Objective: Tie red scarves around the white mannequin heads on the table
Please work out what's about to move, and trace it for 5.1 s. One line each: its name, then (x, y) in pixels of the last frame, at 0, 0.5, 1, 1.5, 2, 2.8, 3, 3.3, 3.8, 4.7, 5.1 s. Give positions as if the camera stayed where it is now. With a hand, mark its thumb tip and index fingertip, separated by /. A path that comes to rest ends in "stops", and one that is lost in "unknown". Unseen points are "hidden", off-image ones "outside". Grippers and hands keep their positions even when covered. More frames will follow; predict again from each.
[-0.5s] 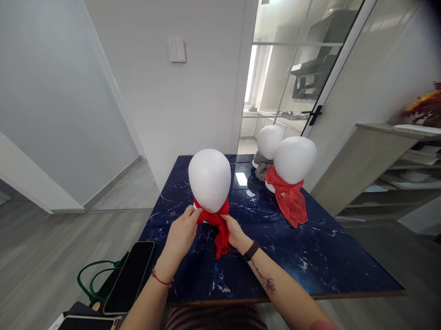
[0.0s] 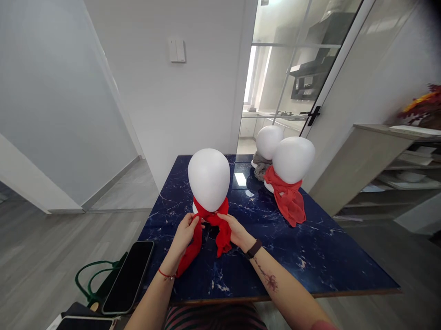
bright red scarf: (212, 220) (210, 214) (210, 216) (210, 228) (210, 228) (210, 227) (210, 228) (210, 228) (212, 228) (207, 233) (207, 233)
left hand: (201, 215)/(202, 220) (188, 206)/(187, 207) (199, 215)/(196, 212) (202, 216)/(202, 217) (208, 217)/(204, 217) (204, 215)/(199, 219) (204, 214)/(202, 217) (207, 217)/(206, 215) (218, 218)/(215, 213) (204, 224)/(200, 216) (206, 233)/(205, 222)
right hand: (218, 214)/(215, 212) (220, 217)/(219, 213) (220, 217)/(222, 216) (213, 227)/(213, 231) (209, 224)/(208, 226) (216, 219)/(217, 216) (214, 222)/(214, 223) (216, 221)/(217, 222) (215, 229)/(218, 231) (212, 238)/(212, 235) (208, 235)/(207, 231)

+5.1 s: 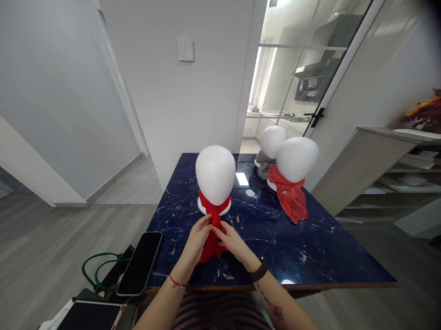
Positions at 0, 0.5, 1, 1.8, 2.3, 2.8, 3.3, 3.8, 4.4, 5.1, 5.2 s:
white mannequin head: (215, 177) (215, 177) (215, 176) (333, 182) (384, 213) (343, 193) (341, 197) stops
bright red scarf: (214, 225) (213, 226) (211, 229) (278, 227) (359, 265) (331, 246) (335, 251) (335, 247) stops
left hand: (213, 225)/(212, 215) (210, 245)/(208, 227) (208, 209)/(207, 190) (279, 228)/(275, 200) (350, 259)/(343, 227) (316, 231)/(311, 209) (281, 229)/(286, 214) (224, 251)/(229, 244) (221, 254)/(225, 252) (220, 256)/(225, 255) (220, 256)/(225, 256)
right hand: (215, 227)/(213, 224) (223, 235)/(226, 221) (218, 210)/(222, 189) (293, 226)/(291, 211) (368, 253)/(355, 236) (332, 223)/(329, 207) (402, 278)/(408, 276) (228, 254)/(223, 243) (223, 251)/(218, 245) (222, 254)/(217, 249) (222, 254)/(217, 249)

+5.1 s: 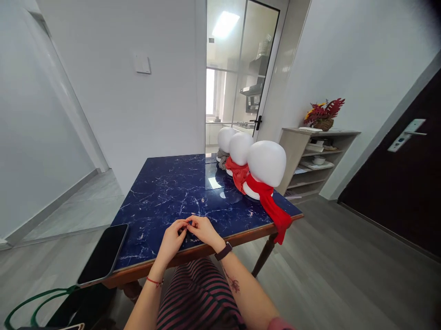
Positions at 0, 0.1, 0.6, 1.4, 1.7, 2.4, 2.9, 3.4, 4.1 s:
left hand: (186, 228)/(191, 228) (186, 228)/(191, 228) (185, 229)/(191, 230) (186, 233)/(192, 232) (187, 232)/(192, 231) (186, 232)/(192, 231) (186, 232)/(193, 230) (186, 232)/(192, 231) (186, 212)/(192, 210)
right hand: (187, 226)/(183, 224) (187, 226)/(183, 224) (188, 228)/(183, 226) (188, 228)/(183, 227) (188, 227)/(182, 227) (188, 228)/(184, 228) (188, 228)/(183, 228) (188, 229)/(183, 229) (190, 208)/(185, 207)

